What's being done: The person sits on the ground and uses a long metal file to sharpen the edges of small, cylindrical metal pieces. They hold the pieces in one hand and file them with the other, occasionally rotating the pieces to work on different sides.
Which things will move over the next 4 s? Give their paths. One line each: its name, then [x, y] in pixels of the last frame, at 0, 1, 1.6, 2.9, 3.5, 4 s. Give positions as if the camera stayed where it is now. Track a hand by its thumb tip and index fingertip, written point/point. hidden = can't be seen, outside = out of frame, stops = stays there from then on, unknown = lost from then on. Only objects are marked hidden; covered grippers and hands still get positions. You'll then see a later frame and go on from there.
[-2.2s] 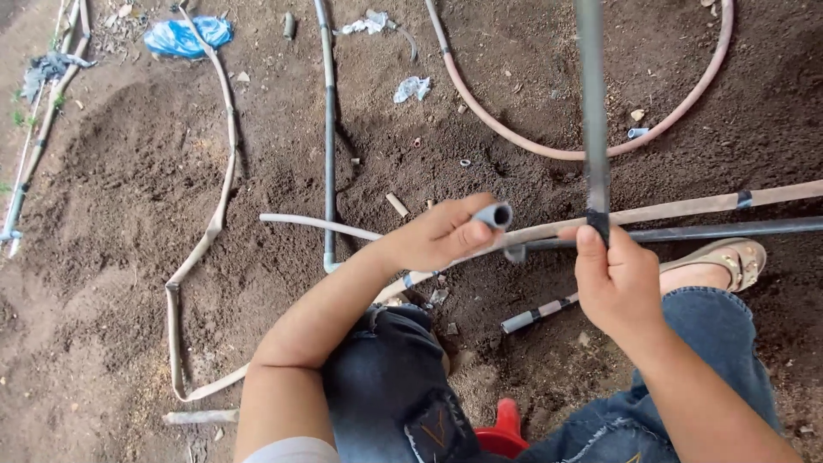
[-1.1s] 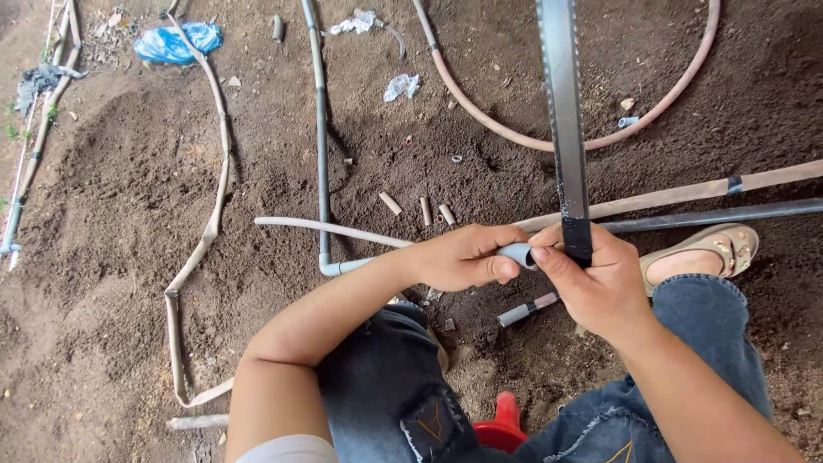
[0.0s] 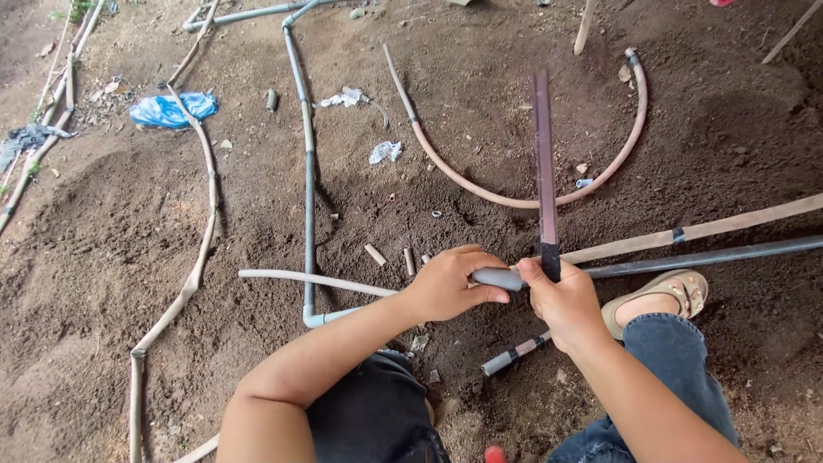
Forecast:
hacksaw blade with black taped handle: [545, 174] [536, 204] [531, 166] [502, 251] [507, 260] [508, 267]
short gray-blue pipe piece: [498, 278] [499, 297] [504, 283] hidden [416, 292] [416, 292]
left hand: [509, 297]/[504, 271] [492, 313]/[499, 288] [495, 278]/[507, 287] [430, 246]/[418, 236] [421, 301]/[412, 296] [449, 328]/[430, 320]
right hand: [524, 258]/[521, 270] [528, 311]/[525, 319] [526, 276]/[524, 274] [522, 315]/[516, 332] [526, 320]/[524, 336] [527, 321]/[527, 338]

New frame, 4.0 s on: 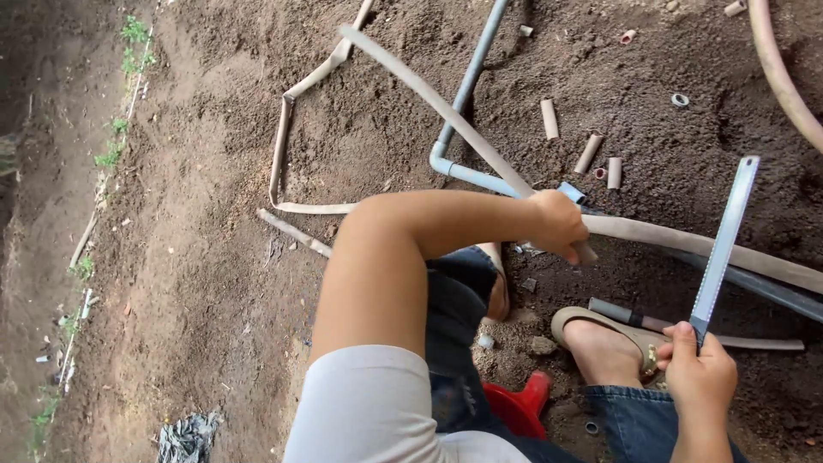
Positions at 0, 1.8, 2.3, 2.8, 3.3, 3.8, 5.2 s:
hacksaw blade with black taped handle: [724, 251] [713, 283] [696, 254] [680, 229] [665, 206] [666, 212] [666, 212]
thin curved white tube: [465, 131] [325, 268] stops
long flattened beige hose with tape: [602, 225] [582, 246] [541, 232] [575, 249] [590, 252] [577, 256] [574, 260]
left hand: [578, 265]/[562, 240] [615, 275]/[629, 235] [538, 266]/[559, 225] [535, 256]/[552, 240] [524, 261]/[547, 240] [531, 281]/[541, 260] [530, 287]/[540, 266]
right hand: [685, 323]/[665, 336] [703, 292]/[686, 291] unknown

